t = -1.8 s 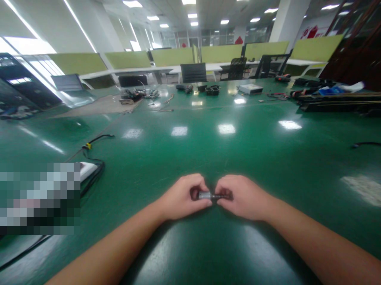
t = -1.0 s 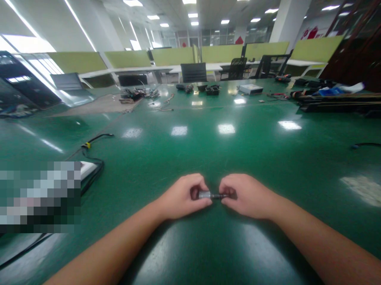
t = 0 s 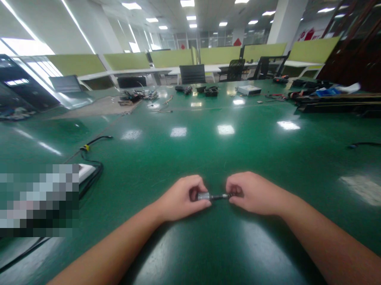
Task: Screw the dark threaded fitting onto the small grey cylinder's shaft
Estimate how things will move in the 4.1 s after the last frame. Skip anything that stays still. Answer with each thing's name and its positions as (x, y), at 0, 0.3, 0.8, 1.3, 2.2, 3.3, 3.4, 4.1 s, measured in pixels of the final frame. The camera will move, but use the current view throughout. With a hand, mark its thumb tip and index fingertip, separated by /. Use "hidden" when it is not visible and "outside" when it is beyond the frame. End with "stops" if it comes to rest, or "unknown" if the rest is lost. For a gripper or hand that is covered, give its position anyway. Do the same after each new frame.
dark threaded fitting: (230, 195) (235, 194) (223, 196) (213, 196) (214, 198) (220, 197) (220, 197) (228, 195)
right hand: (235, 199)/(232, 198) (240, 198)/(237, 198) (225, 201)/(223, 199) (214, 201)/(213, 198) (216, 202)/(215, 201) (223, 201)/(222, 199) (224, 201)/(222, 200) (231, 200)/(228, 198)

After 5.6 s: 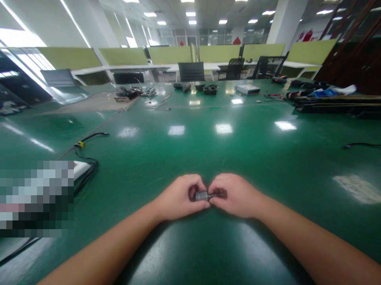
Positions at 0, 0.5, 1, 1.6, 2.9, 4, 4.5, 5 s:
dark threaded fitting: (211, 196) (213, 196) (215, 197) (220, 196) (235, 191) (211, 194) (211, 194) (214, 195)
right hand: (212, 200)/(211, 198) (217, 200)/(215, 199) (217, 204)/(217, 200) (225, 200)/(223, 199) (238, 196)/(238, 195) (214, 198)/(211, 197) (215, 198)/(212, 197) (216, 200)/(215, 198)

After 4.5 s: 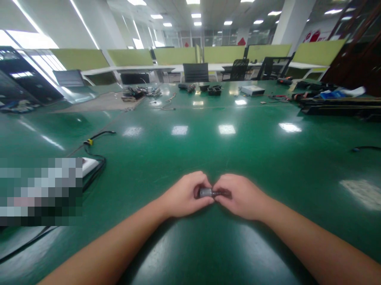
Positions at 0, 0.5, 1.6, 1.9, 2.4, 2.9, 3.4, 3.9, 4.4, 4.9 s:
dark threaded fitting: (215, 193) (217, 194) (222, 193) (224, 194) (228, 193) (235, 191) (217, 193) (215, 194) (216, 195) (219, 194)
right hand: (218, 197)/(216, 196) (220, 198)/(218, 197) (226, 199)/(223, 197) (228, 198)/(226, 197) (232, 197)/(229, 197) (240, 194)/(237, 194) (221, 197)/(218, 195) (217, 199)/(216, 198) (218, 200)/(217, 198) (222, 200)/(221, 199)

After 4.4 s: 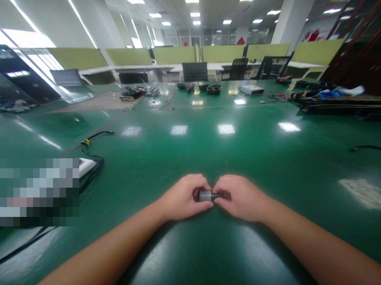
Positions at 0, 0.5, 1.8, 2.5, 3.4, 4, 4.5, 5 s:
dark threaded fitting: (215, 196) (218, 195) (227, 195) (235, 193) (214, 195) (215, 196) (218, 196) (221, 195)
right hand: (218, 201)/(216, 199) (221, 201)/(220, 200) (232, 199)/(229, 198) (240, 196)/(237, 196) (217, 199)/(214, 198) (218, 200)/(216, 199) (221, 200)/(221, 199) (224, 200)/(222, 199)

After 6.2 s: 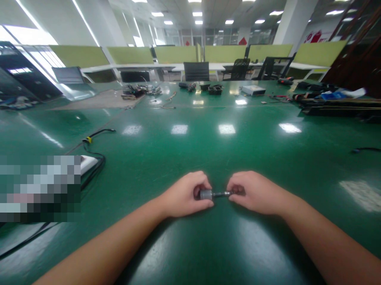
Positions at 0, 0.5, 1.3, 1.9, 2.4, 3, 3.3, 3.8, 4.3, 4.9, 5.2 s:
dark threaded fitting: (229, 193) (236, 191) (215, 195) (216, 196) (219, 197) (224, 197) (226, 196) (231, 195) (236, 194) (215, 194) (215, 193)
right hand: (233, 198)/(232, 197) (241, 196)/(238, 195) (217, 200)/(217, 199) (218, 201)/(217, 200) (222, 203)/(221, 200) (227, 201)/(227, 201) (230, 201)/(230, 201) (235, 200)/(233, 200) (239, 199)/(237, 199) (217, 200)/(217, 198) (217, 199)/(216, 196)

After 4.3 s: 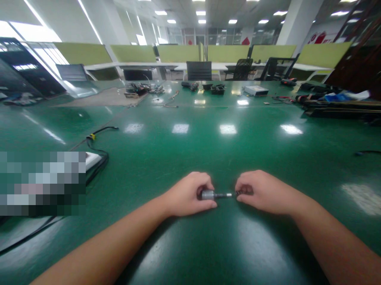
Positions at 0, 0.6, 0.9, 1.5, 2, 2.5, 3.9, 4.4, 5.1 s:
dark threaded fitting: (238, 193) (217, 192) (217, 191) (218, 192) (220, 193) (223, 193) (236, 191) (216, 190) (217, 191)
left hand: (216, 207)/(212, 196) (217, 204)/(213, 193) (216, 198)/(213, 191) (216, 202)/(210, 193) (215, 201)/(210, 192) (216, 202)/(210, 192) (214, 202)/(209, 193) (213, 199)/(210, 189) (213, 198)/(209, 190)
right hand: (241, 198)/(239, 198) (218, 198)/(219, 197) (219, 198)/(218, 195) (221, 198)/(219, 196) (223, 200)/(221, 196) (226, 197)/(226, 196) (238, 195)/(235, 194) (216, 194)/(214, 191) (219, 196)/(217, 194)

